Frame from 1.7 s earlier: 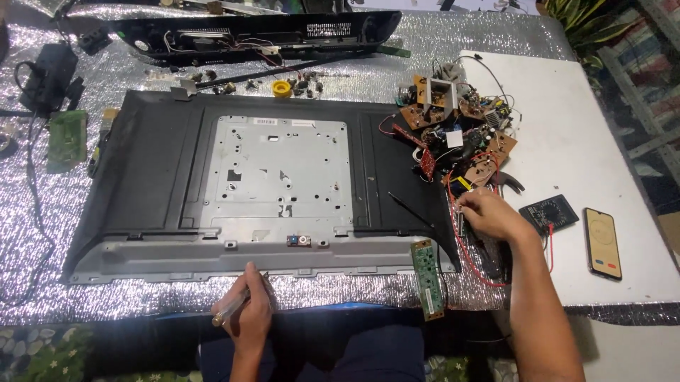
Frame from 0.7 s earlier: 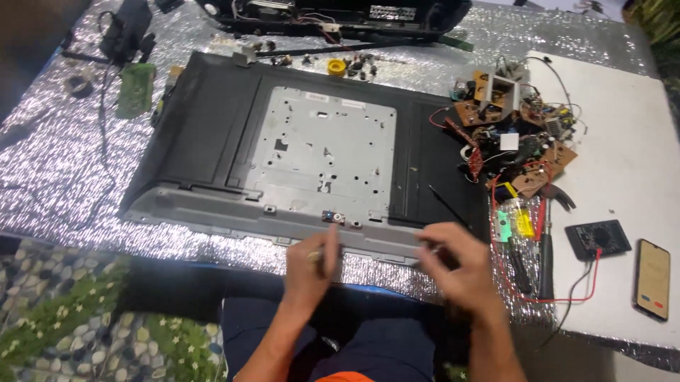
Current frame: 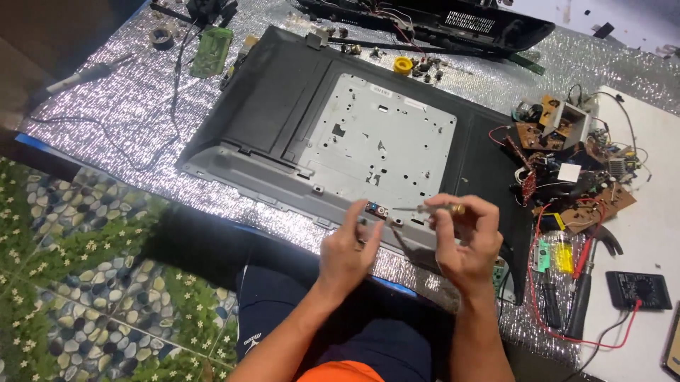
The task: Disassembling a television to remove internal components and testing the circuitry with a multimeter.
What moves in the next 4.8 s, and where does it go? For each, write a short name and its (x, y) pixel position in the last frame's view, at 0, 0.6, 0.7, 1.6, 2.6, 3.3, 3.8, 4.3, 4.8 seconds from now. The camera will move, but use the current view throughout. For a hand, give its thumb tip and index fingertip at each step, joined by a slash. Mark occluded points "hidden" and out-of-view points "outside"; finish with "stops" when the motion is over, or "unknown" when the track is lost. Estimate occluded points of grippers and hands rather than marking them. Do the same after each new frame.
clear-handled screwdriver with gold cap: (436, 208) (410, 203) (410, 203) (404, 201) (405, 195) (404, 195) (399, 195) (394, 198) hidden
thin metal screwdriver bit: (393, 249) (330, 241) (332, 237) (353, 222) hidden hidden hidden hidden hidden
left hand: (383, 226)/(372, 207) (342, 238)/(342, 233) (346, 229)/(345, 223) (376, 210)/(376, 206) (391, 206)/(392, 196) (387, 201)/(390, 198) (387, 214)/(391, 204) (387, 216)/(397, 203) (388, 218)/(393, 208)
right hand: (436, 212)/(450, 202) (414, 203)/(424, 192) (413, 202)/(424, 192) (403, 197)/(415, 191) (398, 189)/(406, 188) (398, 189)/(408, 189) (387, 190)/(404, 200) (404, 171)/(411, 210) (404, 188)/(428, 213)

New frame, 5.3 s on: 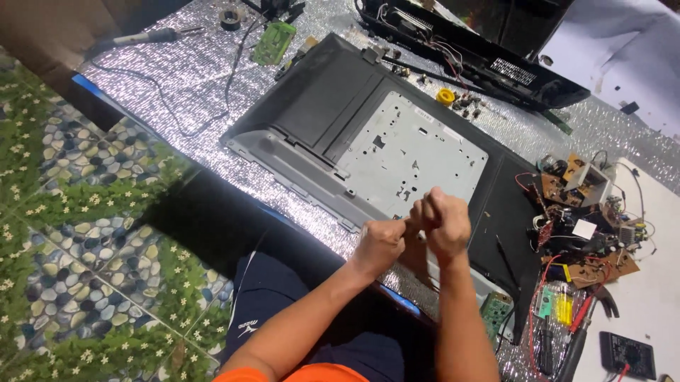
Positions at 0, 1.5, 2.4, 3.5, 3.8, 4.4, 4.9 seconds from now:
clear-handled screwdriver with gold cap: hidden (431, 203) (418, 213) (425, 216) (421, 214) (443, 211) (418, 228)
left hand: (402, 234)/(399, 236) (413, 220)/(419, 224) (419, 220)/(416, 228) (416, 210)/(422, 224) (429, 216)/(430, 212) (420, 222)/(425, 214) (396, 230)/(396, 224)
right hand: (438, 187)/(439, 222) (419, 200)/(426, 190) (420, 208)/(422, 186) (408, 210)/(426, 190) (426, 200)/(433, 204) (436, 214)/(442, 210) (408, 229)/(415, 221)

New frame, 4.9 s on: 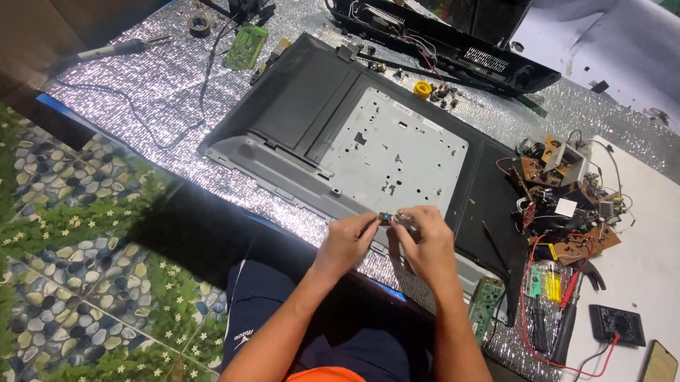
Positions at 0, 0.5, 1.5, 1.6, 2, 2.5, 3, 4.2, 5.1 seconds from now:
clear-handled screwdriver with gold cap: (406, 221) (402, 218) (425, 209) (424, 208) (425, 206) (425, 207) (426, 207) (423, 207) (419, 205)
left hand: (385, 225)/(384, 219) (388, 223)/(391, 216) (388, 215)/(387, 208) (387, 216)/(387, 211) (382, 217)/(386, 205) stops
right hand: (396, 222)/(402, 214) (398, 222)/(397, 220) (419, 202)/(430, 185) (418, 203)/(429, 186) (418, 203)/(434, 187) (419, 202)/(435, 195) (419, 202)/(435, 195) (422, 201)/(435, 189) (415, 201)/(427, 185)

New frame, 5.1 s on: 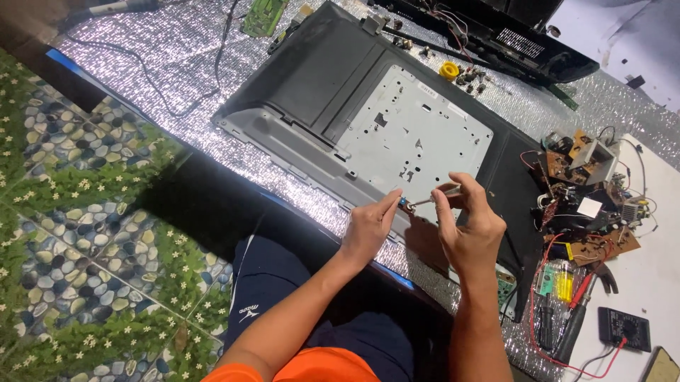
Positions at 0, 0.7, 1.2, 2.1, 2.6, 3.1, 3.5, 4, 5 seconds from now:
right hand: (436, 192)/(452, 176) (435, 193)/(438, 178) (435, 192)/(447, 195) (442, 201)/(443, 198) (441, 208)/(440, 202) (437, 209)/(439, 200) (438, 208)/(442, 204) (438, 207)/(441, 200) (418, 220)/(425, 200)

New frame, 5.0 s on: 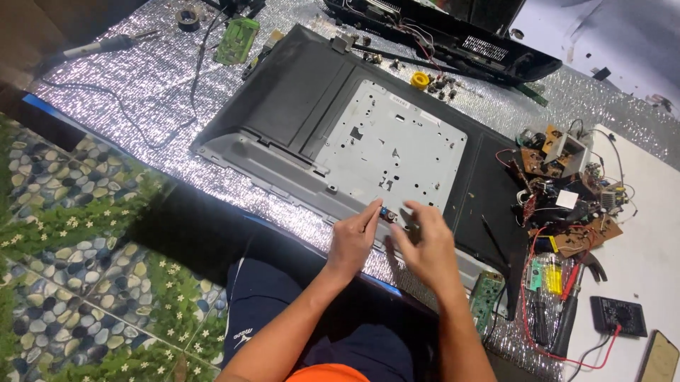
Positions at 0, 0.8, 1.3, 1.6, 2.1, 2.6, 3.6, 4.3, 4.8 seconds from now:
clear-handled screwdriver with gold cap: hidden hidden hidden hidden hidden hidden (482, 333) (545, 288) (545, 280)
small blue circuit board with button: (388, 214) (519, 267) (584, 293) hidden hidden hidden hidden hidden hidden
long green circuit board: (483, 303) (483, 303) (483, 303) (483, 303) (493, 303) (469, 302) (477, 234) (484, 239) (469, 245)
left hand: (377, 215)/(380, 204) (374, 215)/(377, 200) (367, 225)/(376, 214) (361, 226)/(369, 218) (360, 227)/(367, 219) (360, 227)/(368, 219) (457, 298)/(480, 253) (477, 296)/(500, 252) (476, 293)/(492, 254)
right hand: (399, 227)/(405, 207) (526, 232)/(527, 230) (576, 290)/(588, 292) (527, 274)/(548, 264) (480, 277)/(507, 264) (541, 282)/(543, 278) (489, 281)/(487, 266) (570, 280)/(578, 264) (566, 273)/(569, 264)

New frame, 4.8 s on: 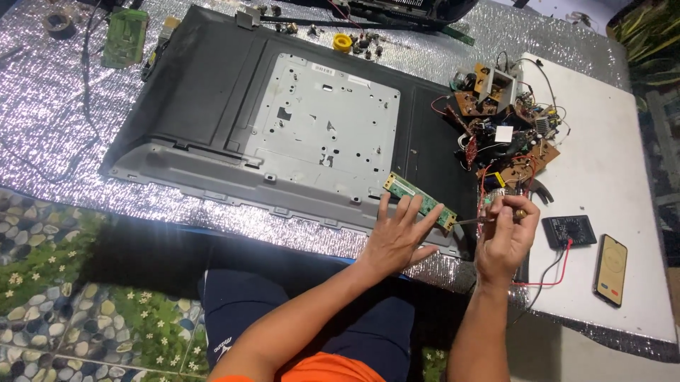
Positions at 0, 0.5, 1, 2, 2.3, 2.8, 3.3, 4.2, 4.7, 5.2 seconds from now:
long green circuit board: (421, 202) (418, 207) (417, 210) stops
left hand: (436, 246)/(441, 206) (430, 228)/(437, 204) (425, 224)/(434, 208) (418, 223)/(432, 207) (417, 222)/(431, 207) (409, 222)/(431, 208) stops
right hand: (507, 207)/(509, 198) (505, 209)/(507, 199) (508, 209)/(509, 202) (495, 210)/(506, 215) (497, 211)/(508, 217) (497, 212)/(508, 217) (496, 213)/(509, 218) (496, 215)/(510, 221) (498, 221)/(514, 231) (498, 219)/(513, 229)

